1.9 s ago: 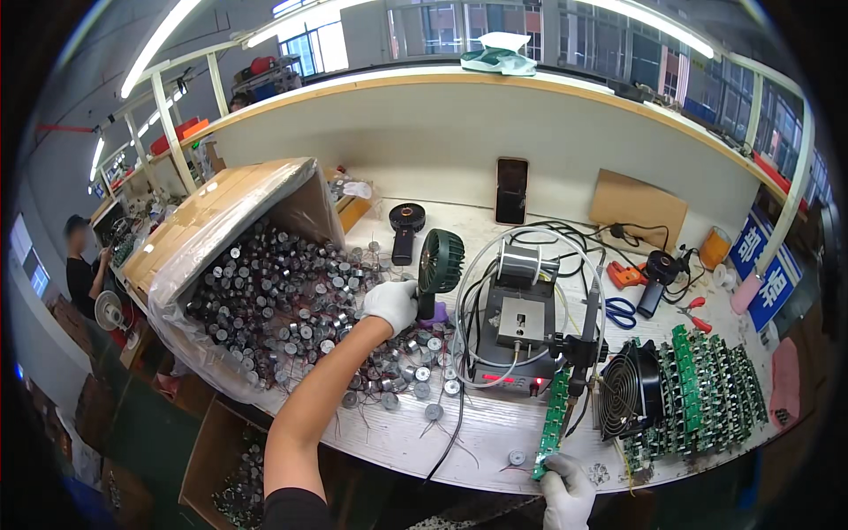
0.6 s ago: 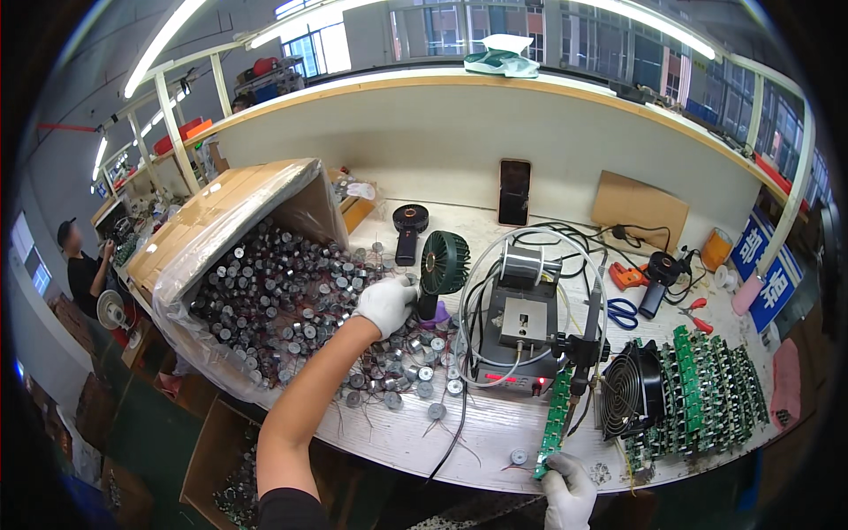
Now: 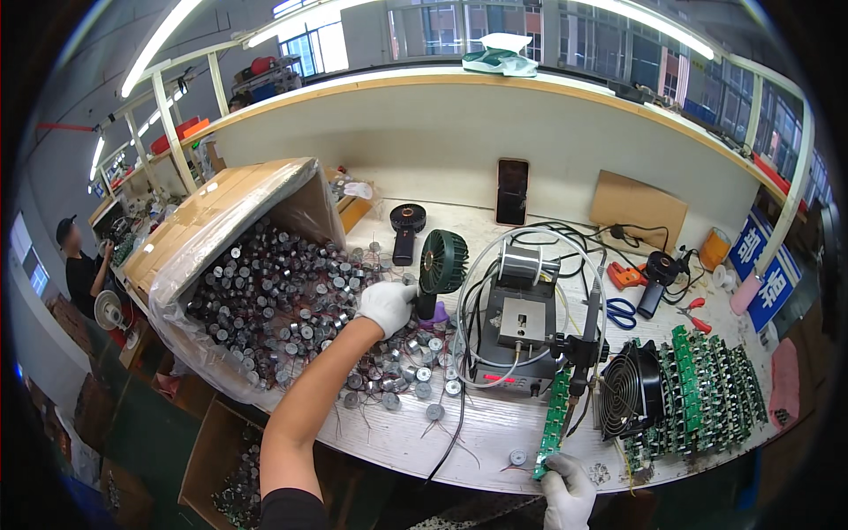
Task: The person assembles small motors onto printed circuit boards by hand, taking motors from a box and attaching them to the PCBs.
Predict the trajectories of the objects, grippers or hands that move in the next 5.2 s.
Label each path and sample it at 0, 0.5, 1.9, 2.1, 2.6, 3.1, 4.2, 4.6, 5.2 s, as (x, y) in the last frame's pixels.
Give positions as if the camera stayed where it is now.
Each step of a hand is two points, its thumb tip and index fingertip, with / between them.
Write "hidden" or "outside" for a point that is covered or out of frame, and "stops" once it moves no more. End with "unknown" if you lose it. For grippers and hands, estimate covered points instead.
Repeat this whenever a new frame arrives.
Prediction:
dark green handheld fan: (437, 276) (438, 276) (422, 267) (422, 267) (422, 267) (422, 267) (416, 263) (416, 261) (423, 265)
green circuit board strip: (554, 423) (554, 424) (557, 423) (560, 421) (559, 420) (560, 424) (574, 431) (576, 430) (568, 429)
left hand: (411, 300)/(416, 297) (418, 308)/(421, 269) (385, 289)/(394, 275) (392, 271)/(394, 258) (403, 299)/(405, 287) (399, 322)/(392, 309) (428, 299)/(421, 293) (425, 297)/(419, 290) (425, 305)/(418, 294)
right hand: (550, 474)/(548, 461) (550, 475)/(549, 461) (550, 473)/(549, 459) (553, 473)/(552, 458) (557, 468)/(554, 455) (556, 472)/(557, 459) (575, 476)/(575, 460) (576, 479)/(575, 463) (565, 479)/(566, 464)

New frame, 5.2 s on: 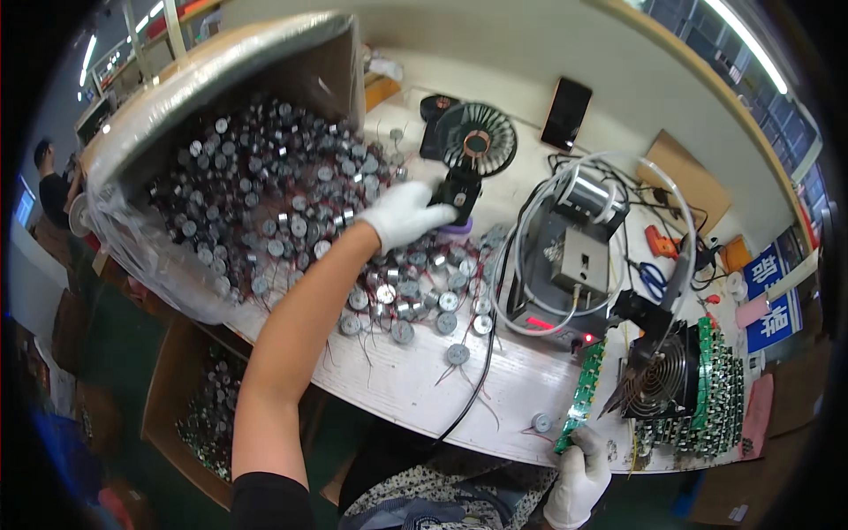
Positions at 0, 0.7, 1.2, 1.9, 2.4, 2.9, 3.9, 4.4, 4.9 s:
green circuit board strip: (584, 395) (575, 384) (580, 382) (578, 384) (577, 383) (578, 385) (565, 392) stops
left hand: (453, 214)/(442, 200) (448, 219)/(438, 194) (395, 166)/(388, 146) (382, 206)/(365, 184) (397, 248)/(380, 236) (408, 338)/(413, 322) (527, 452)/(529, 446) (520, 462)/(522, 460) (518, 458)/(524, 452)
right hand: (571, 449)/(574, 433) (560, 434)/(562, 419) (565, 436)/(565, 420) (561, 438)/(560, 422) (560, 440)/(559, 423) (560, 447)/(561, 431) (520, 476)/(535, 453) (532, 470)/(537, 450) (536, 464)/(542, 450)

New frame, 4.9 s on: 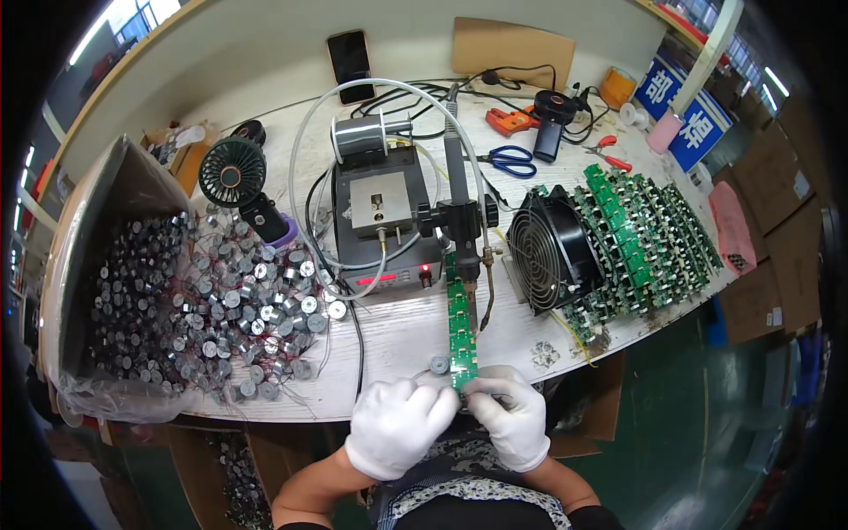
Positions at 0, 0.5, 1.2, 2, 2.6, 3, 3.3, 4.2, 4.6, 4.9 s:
green circuit board strip: (461, 326) (459, 329) (462, 332) (457, 336) (483, 314) (481, 295) (479, 289) (490, 272) (485, 279) (483, 282)
small silver wired motor: hidden hidden (383, 378) (387, 369) (395, 361) (399, 357) (401, 353) hidden hidden hidden
left hand: (443, 405)/(441, 398) (409, 394)/(412, 379) (441, 404)/(445, 393) (446, 391)/(441, 382) (454, 377)/(449, 373) (453, 366)/(444, 362) (450, 362)/(444, 360) (454, 348)/(448, 348) (452, 350)/(447, 351) (451, 354)/(444, 351)
right hand: (468, 402)/(467, 386) (467, 400)/(465, 391) (470, 404)/(469, 387) (469, 408)/(467, 383) (481, 390)/(502, 342) (475, 376)/(495, 324) (474, 368)/(493, 317) (480, 356)/(497, 303) (476, 358)/(494, 307) (475, 361)/(494, 310)

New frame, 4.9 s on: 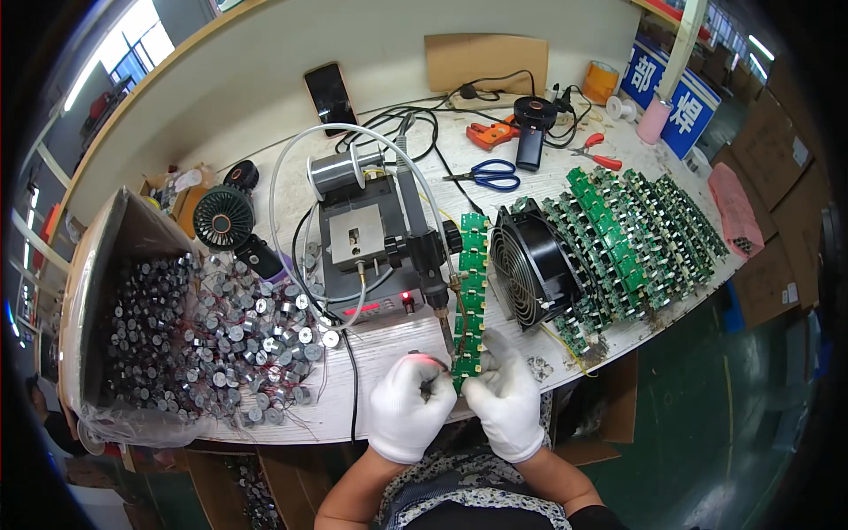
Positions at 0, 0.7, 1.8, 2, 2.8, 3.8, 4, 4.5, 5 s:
green circuit board strip: (469, 302) (469, 306) (466, 309) (467, 307) (474, 295) (455, 329) (454, 336) (471, 342) (462, 339)
left hand: (441, 375)/(432, 372) (438, 375)/(428, 368) (438, 381)/(435, 378) (437, 378)/(435, 375) (439, 370)/(435, 372) (433, 377)/(428, 375) (437, 384)/(433, 383) (403, 385)/(400, 377) (350, 364)/(344, 350)
right hand: (465, 380)/(484, 328) (465, 386)/(481, 334) (464, 387)/(478, 334) (464, 387)/(479, 334) (463, 384)/(478, 332) (469, 384)/(481, 337) (472, 386)/(482, 340) (477, 397)/(491, 349) (472, 404)/(469, 386)

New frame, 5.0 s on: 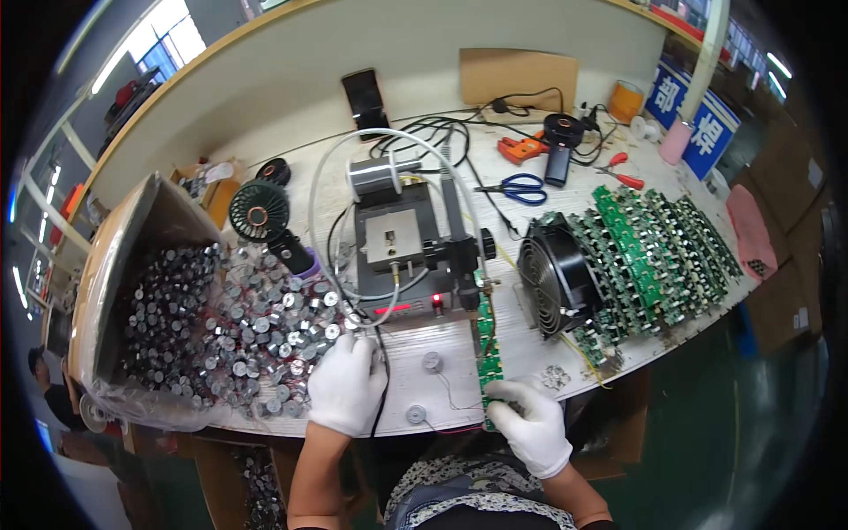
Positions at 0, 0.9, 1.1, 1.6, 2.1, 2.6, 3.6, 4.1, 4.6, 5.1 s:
green circuit board strip: (488, 344) (487, 346) (487, 346) (482, 351) (486, 368) (490, 367) (487, 364) (497, 355) (491, 355) (486, 355)
small silver wired motor: hidden hidden hidden (433, 387) (418, 376) (421, 376) (421, 374) hidden hidden hidden
left hand: (375, 363)/(370, 349) (461, 440)/(473, 428) (434, 425)/(445, 412) (461, 419)/(463, 410) (445, 411)/(445, 405) (447, 412)/(448, 405) (441, 403)/(439, 394) (452, 392)/(448, 383) (460, 393)/(456, 388) (465, 386)/(461, 382)
right hand: (492, 409)/(491, 391) (483, 418)/(483, 402) (486, 415)/(486, 404) (484, 416)/(487, 404) (504, 405)/(500, 393) (495, 356)/(498, 347) (484, 414)/(509, 366) (500, 404)/(505, 367) (496, 407)/(496, 378) (491, 408)/(500, 371)

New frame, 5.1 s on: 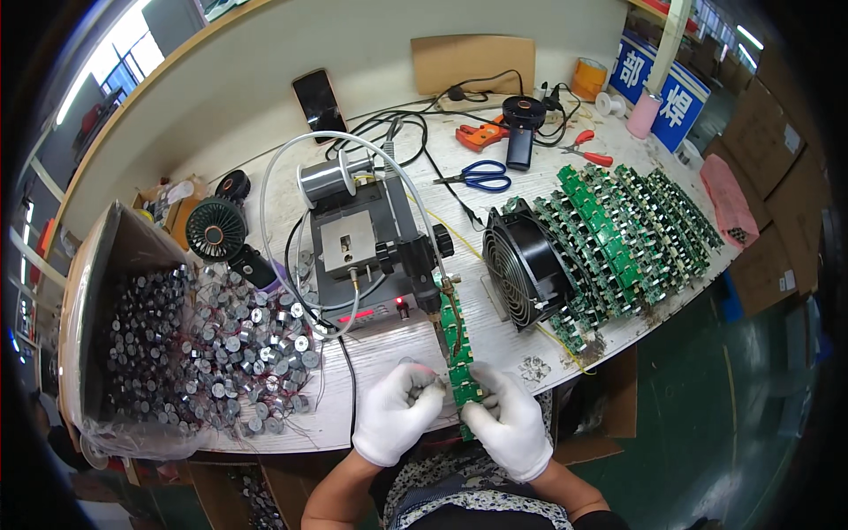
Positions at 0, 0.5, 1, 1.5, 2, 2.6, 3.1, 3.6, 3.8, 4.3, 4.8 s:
green circuit board strip: (457, 352) (457, 328) (457, 319) (460, 313) (462, 317) (459, 325) (460, 322) (460, 326) (455, 334) (465, 348) (458, 344)
left hand: (439, 387)/(435, 383) (433, 383)/(433, 380) (435, 375)/(433, 375) (433, 370)/(432, 368) (434, 370)/(426, 378) (435, 372)/(429, 372) (436, 371)/(429, 372) (436, 373)/(428, 372) (436, 376)/(431, 378) (323, 350)/(319, 344) (338, 361)/(330, 351)
right hand: (469, 407)/(474, 368) (463, 389)/(484, 338) (457, 379)/(483, 329) (455, 375)/(483, 325) (454, 376)/(482, 328) (453, 385)/(477, 332) (454, 386)/(476, 334) (456, 383)/(477, 333) (458, 386)/(477, 337) (470, 395)/(481, 349) (467, 395)/(473, 357)

